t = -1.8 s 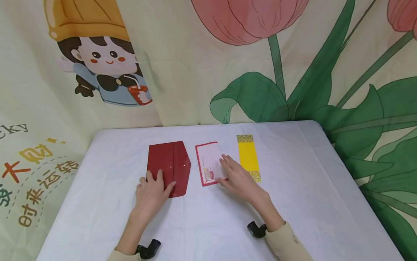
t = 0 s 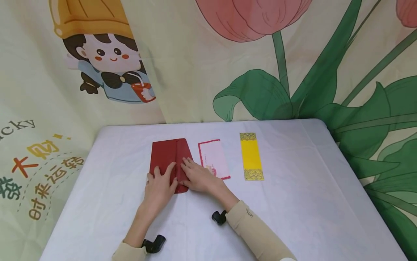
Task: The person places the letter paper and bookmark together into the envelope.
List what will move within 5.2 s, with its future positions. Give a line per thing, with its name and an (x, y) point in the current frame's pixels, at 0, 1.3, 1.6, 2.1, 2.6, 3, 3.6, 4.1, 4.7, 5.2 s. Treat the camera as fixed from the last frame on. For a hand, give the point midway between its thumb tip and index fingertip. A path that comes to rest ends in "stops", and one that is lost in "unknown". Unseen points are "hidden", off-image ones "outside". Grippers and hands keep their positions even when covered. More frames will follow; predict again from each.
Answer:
left hand: (165, 170) (168, 180) stops
right hand: (172, 172) (172, 173) (171, 174) (176, 171) (189, 167) (201, 161) (206, 162) (210, 159) stops

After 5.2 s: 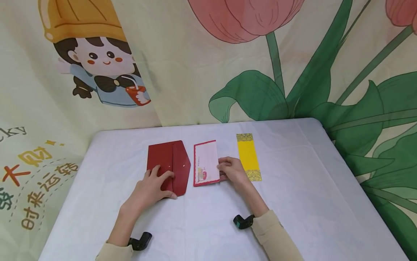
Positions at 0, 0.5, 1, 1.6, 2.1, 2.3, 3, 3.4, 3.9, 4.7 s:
white letter paper with red border: (207, 163) (206, 163) (202, 164) (197, 164) (193, 163) (192, 164) (187, 164) (185, 165) (182, 165) (180, 165)
right hand: (207, 162) (206, 162) (202, 163) (197, 163) (194, 162) (193, 162) (188, 163) (185, 163) (182, 163) (177, 164)

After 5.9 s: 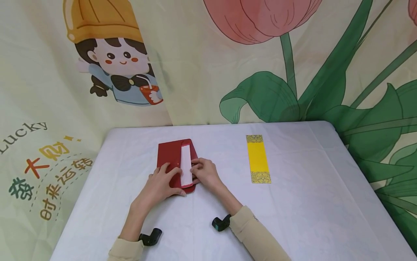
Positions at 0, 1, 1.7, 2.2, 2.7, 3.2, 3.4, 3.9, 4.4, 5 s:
right hand: (181, 165) (175, 166) (172, 165) (172, 165) (180, 167) (192, 165) (197, 164) (208, 159) (219, 156) (239, 154)

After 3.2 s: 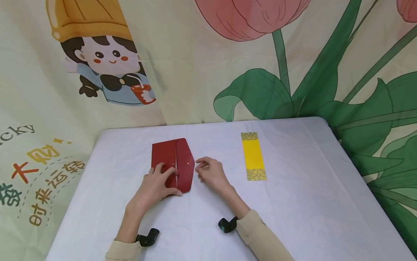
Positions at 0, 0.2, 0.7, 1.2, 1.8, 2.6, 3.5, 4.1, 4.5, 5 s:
yellow bookmark with patterned ends: (253, 155) (253, 155) (253, 155) (253, 155) (253, 155) (253, 156) (251, 159) (247, 160) (242, 160) (234, 161)
right hand: (187, 165) (192, 163) (202, 158) (214, 155) (234, 152) (241, 157) (247, 158) (245, 158) (239, 159) (230, 160)

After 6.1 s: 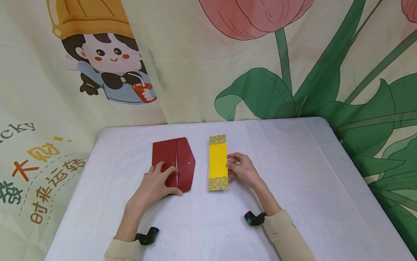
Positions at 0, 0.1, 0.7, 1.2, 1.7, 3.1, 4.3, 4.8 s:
yellow bookmark with patterned ends: (218, 162) (217, 162) (210, 162) (205, 162) (200, 162) (190, 163) (187, 163) (185, 163)
right hand: (215, 160) (214, 160) (208, 160) (203, 160) (198, 160) (187, 160) (184, 160) (180, 161)

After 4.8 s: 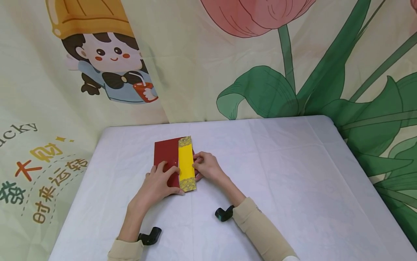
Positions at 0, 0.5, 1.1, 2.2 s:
right hand: (182, 161) (179, 161) (178, 163) (170, 164)

